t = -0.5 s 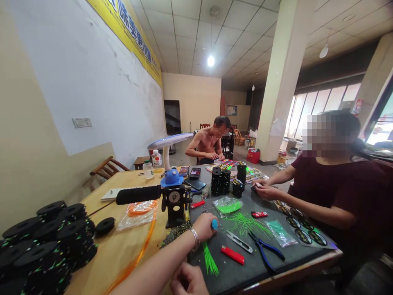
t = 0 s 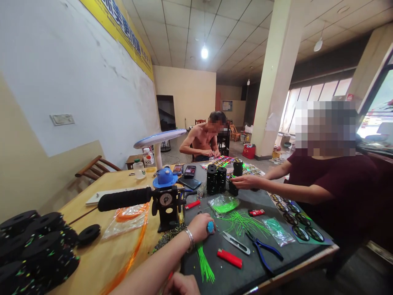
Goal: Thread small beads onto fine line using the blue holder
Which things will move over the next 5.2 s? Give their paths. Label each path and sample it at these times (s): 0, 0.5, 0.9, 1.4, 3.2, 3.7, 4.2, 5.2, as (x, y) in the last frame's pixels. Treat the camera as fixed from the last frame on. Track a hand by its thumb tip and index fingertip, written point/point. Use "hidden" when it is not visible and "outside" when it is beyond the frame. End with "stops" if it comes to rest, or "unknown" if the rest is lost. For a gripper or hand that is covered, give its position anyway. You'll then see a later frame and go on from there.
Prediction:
left hand: (213, 233)/(216, 231) (209, 228)/(210, 227) (160, 252)/(159, 261) (150, 272)/(150, 281) (149, 270)/(148, 271) (147, 259)/(148, 262) (150, 255)/(151, 259) (150, 267)/(150, 269)

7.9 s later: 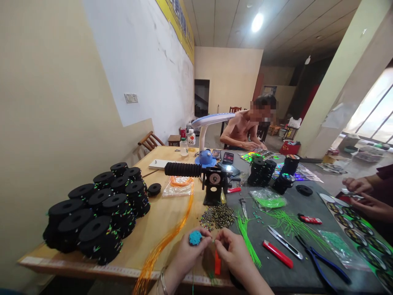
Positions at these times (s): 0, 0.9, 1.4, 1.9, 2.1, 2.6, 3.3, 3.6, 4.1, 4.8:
left hand: (213, 237)/(209, 238) (211, 247)/(217, 239) (204, 238)/(203, 232) (202, 240)/(202, 242) (202, 238)/(200, 241) (210, 246)/(211, 248) (207, 239)/(203, 241) (207, 239)/(202, 241) (207, 242)/(203, 246) (200, 239)/(197, 244)
right hand: (216, 243)/(216, 246) (212, 236)/(217, 245) (208, 239)/(210, 245) (219, 236)/(219, 243) (220, 237)/(219, 243) (210, 241)/(211, 253) (206, 243)/(208, 248) (206, 244)/(207, 251) (213, 235)/(213, 245) (221, 246)/(223, 252)

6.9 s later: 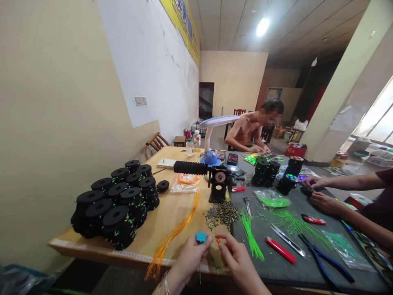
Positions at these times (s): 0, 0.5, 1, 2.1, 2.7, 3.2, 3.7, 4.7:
orange pointed needle tool: (220, 242) (223, 244) (222, 245) (231, 251) (237, 265) (231, 258) (232, 243) (228, 247)
fine line with green beads: (200, 277) (200, 277) (200, 278) (219, 267) (219, 266) (218, 265) (216, 260) (218, 264)
left hand: (214, 236)/(209, 241) (211, 242)/(214, 241) (215, 237)/(212, 242) (219, 246)/(218, 240) (227, 263)/(228, 263) (221, 251)/(221, 257) (218, 244)/(216, 252) (220, 244)/(215, 249)
right hand: (219, 244)/(213, 241) (221, 243)/(216, 244) (221, 246)/(222, 257) (230, 252)/(229, 261) (231, 264)/(231, 272) (230, 256)/(229, 266) (228, 241)/(225, 244) (318, 259)/(325, 253)

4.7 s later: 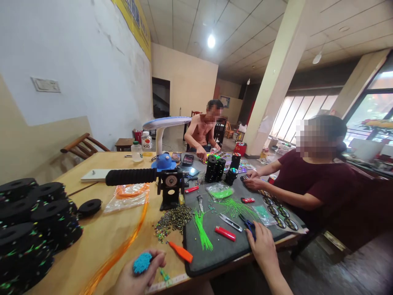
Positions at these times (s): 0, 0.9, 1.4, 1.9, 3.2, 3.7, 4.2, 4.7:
blue-handled pliers: (249, 225) (181, 267) (179, 269) (182, 264) (237, 240) (264, 228) (254, 227) (254, 227)
left hand: (165, 252)/(162, 260) (165, 250)/(163, 257) (167, 253)/(163, 260) (171, 258)/(168, 265) unknown
right hand: (248, 228)/(252, 221) (181, 277)/(177, 269) (181, 279)/(179, 276) (181, 273)/(179, 277) (233, 248)/(229, 240) (241, 225)/(238, 220) (232, 222)/(229, 225) (202, 247)/(200, 248)

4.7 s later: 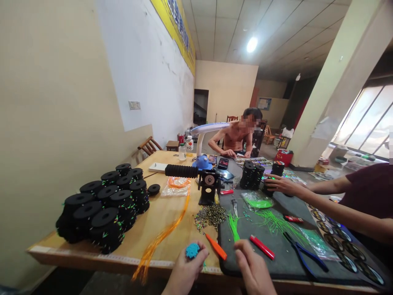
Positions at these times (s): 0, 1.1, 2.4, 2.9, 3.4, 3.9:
silver thread snips: hidden (215, 252) (265, 231) (269, 235) (273, 240) (273, 240)
red lighter: (262, 247) (262, 247) (262, 247) (257, 234) (221, 251) (218, 252)
right hand: (238, 251)/(235, 251) (217, 257)/(216, 268) (268, 233)/(266, 232) (259, 240)/(255, 240) (220, 232)/(215, 260) (218, 233)/(214, 261)

